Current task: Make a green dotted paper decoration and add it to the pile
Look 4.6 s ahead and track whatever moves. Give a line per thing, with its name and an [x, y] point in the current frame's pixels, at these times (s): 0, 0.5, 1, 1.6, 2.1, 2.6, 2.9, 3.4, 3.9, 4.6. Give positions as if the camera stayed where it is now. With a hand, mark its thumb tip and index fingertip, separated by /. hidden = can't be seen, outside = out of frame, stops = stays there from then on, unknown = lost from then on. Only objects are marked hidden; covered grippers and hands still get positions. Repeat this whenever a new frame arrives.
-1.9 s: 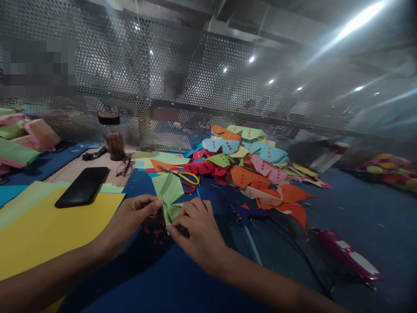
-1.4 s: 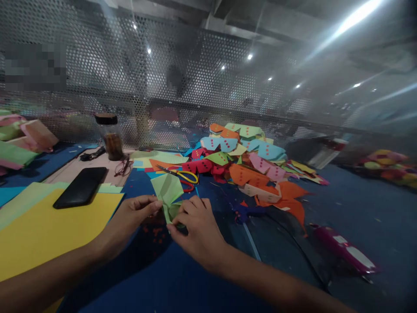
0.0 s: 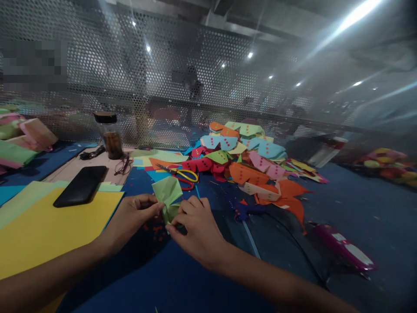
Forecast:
light green folded paper decoration: [169, 200] [161, 192] [163, 192] stops
left hand: [169, 204]/[163, 210] [161, 190]/[154, 194] [160, 193]/[154, 192] [163, 194]/[156, 196] [163, 194]/[156, 200] [163, 196]/[161, 198] [163, 197]/[161, 197] [164, 198]/[162, 199] [165, 197]/[161, 195] [164, 196]/[158, 195]
right hand: [167, 225]/[176, 230] [177, 202]/[187, 186] [164, 218]/[164, 225] [168, 221]/[168, 226] [170, 222]/[169, 227] [172, 221]/[172, 226] [173, 222]/[173, 226] [172, 222]/[172, 228] [167, 222]/[171, 231] [165, 223]/[171, 232]

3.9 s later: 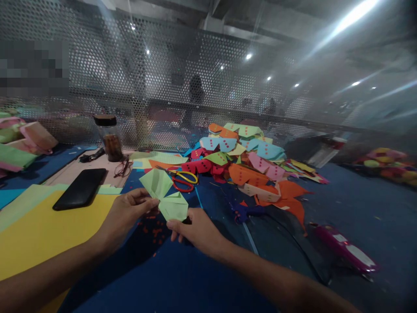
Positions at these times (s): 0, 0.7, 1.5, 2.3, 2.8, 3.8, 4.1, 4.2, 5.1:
left hand: [164, 199]/[160, 197] [164, 199]/[157, 197] [164, 203]/[161, 205] [165, 203]/[156, 205] [169, 210]/[162, 213] [168, 212]/[161, 211] [167, 210]/[161, 211] [167, 208]/[162, 210] [162, 204]/[162, 210]
right hand: [167, 224]/[171, 234] [165, 226]/[171, 235] [169, 222]/[170, 229] [167, 222]/[168, 229] [169, 220]/[169, 228] [166, 222]/[175, 232] [167, 221]/[174, 231] [167, 220]/[173, 229] [168, 216]/[173, 224]

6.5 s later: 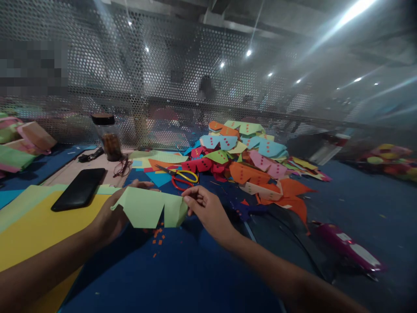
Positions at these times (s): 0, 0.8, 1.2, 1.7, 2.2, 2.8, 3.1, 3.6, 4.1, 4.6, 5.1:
light green folded paper decoration: [153, 207] [163, 200] [164, 202] [163, 202] [140, 204] [135, 207] [135, 208] [136, 211] [137, 211] [135, 204] [135, 205]
blue hot glue gun: [247, 210] [247, 210] [247, 210] [247, 210] [247, 210] [247, 210] [248, 213] [246, 204] [231, 201] [197, 188] [188, 202]
left hand: [143, 186]/[150, 184] [142, 175]/[151, 183] [154, 189]/[153, 192] [153, 189]/[152, 193] [125, 198]/[121, 202] [123, 199]/[118, 201] [120, 202]/[117, 202] [122, 208]/[120, 203] [121, 205]/[122, 205] [120, 196]/[119, 203] [121, 196]/[119, 204]
right hand: [185, 197]/[183, 198] [191, 190]/[189, 191] [191, 191]/[189, 192] [189, 190]/[188, 193] [225, 182]/[222, 182] [262, 217]/[253, 206] [258, 215]/[252, 211] [244, 211]/[242, 201] [219, 211]/[209, 207] [186, 202]/[189, 204] [182, 219]/[185, 218]

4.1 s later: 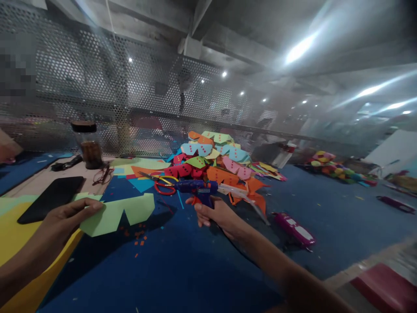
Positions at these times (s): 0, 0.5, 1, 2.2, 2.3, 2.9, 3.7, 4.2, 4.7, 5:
light green folded paper decoration: [119, 212] [118, 207] [117, 208] [118, 211] [119, 211] [119, 213] [119, 213] [118, 211] [110, 197] [111, 198]
blue hot glue gun: [197, 189] [174, 183] [168, 198] [161, 198] [160, 199] [160, 202] [161, 203] [162, 200] [164, 200] [161, 207]
left hand: [104, 206]/[104, 208] [102, 199]/[101, 207] [104, 199]/[100, 208] [105, 201]/[100, 209] [105, 201]/[99, 210] [105, 203]/[100, 212] [105, 202]/[100, 212] [104, 201]/[99, 210] [94, 194]/[89, 199] [93, 194]/[90, 199]
right hand: [193, 203]/[187, 202] [166, 199]/[169, 202] [163, 216]/[166, 216] [160, 214]/[173, 220] [160, 214]/[172, 221] [162, 214]/[171, 221] [165, 217]/[171, 222] [162, 215]/[171, 220] [161, 215]/[164, 219] [161, 224]/[170, 228]

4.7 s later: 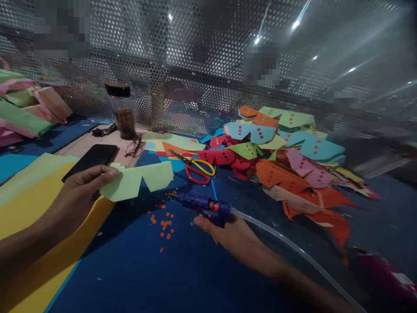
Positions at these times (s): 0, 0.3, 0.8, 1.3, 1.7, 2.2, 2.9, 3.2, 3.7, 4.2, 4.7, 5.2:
light green folded paper decoration: [138, 179] [139, 179] [140, 181] [140, 182] [141, 187] [146, 197] stops
blue hot glue gun: [204, 206] [199, 215] [197, 218] [197, 218] [203, 218] [208, 212] [205, 216] [205, 216] stops
small orange paper dot: hidden hidden [167, 214] [167, 214] [162, 208] [168, 193] [168, 195] [168, 196] [168, 193] stops
left hand: [121, 174]/[118, 177] [121, 173]/[118, 177] [124, 174]/[120, 178] [124, 175]/[120, 179] [127, 178]/[122, 183] [132, 184]/[127, 192] stops
right hand: [194, 216]/[195, 218] [192, 227]/[202, 233] [193, 231]/[196, 230] [193, 229]/[197, 230] [194, 232]/[197, 224] [197, 220]/[208, 228] [200, 223]/[208, 229] stops

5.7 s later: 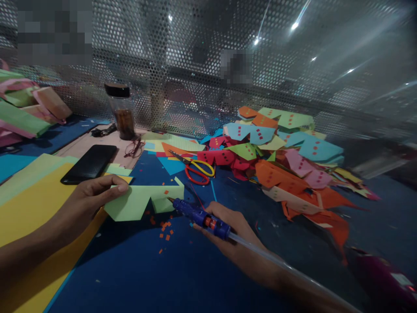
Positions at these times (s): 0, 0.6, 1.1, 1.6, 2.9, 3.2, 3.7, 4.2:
light green folded paper decoration: [145, 200] [145, 200] [145, 199] [145, 199] [144, 197] [143, 195] [139, 188] [140, 190]
blue hot glue gun: [201, 218] [201, 217] [201, 217] [201, 217] [204, 214] [207, 211] [219, 214] [206, 227]
small orange paper dot: [166, 192] [166, 192] [166, 191] [166, 191] [165, 189] [164, 187] [160, 178] [160, 180]
left hand: [131, 186]/[125, 193] [131, 187]/[125, 194] [131, 186]/[125, 194] [131, 186]/[125, 193] [130, 185]/[125, 192] [129, 183]/[124, 189] [125, 180]/[120, 185] [125, 180]/[121, 183]
right hand: [201, 224]/[208, 229] [202, 223]/[208, 228] [203, 223]/[209, 227] [205, 224]/[209, 228] [197, 220]/[209, 227] [198, 223]/[202, 222] [205, 226]/[209, 228] [201, 238]/[216, 242]

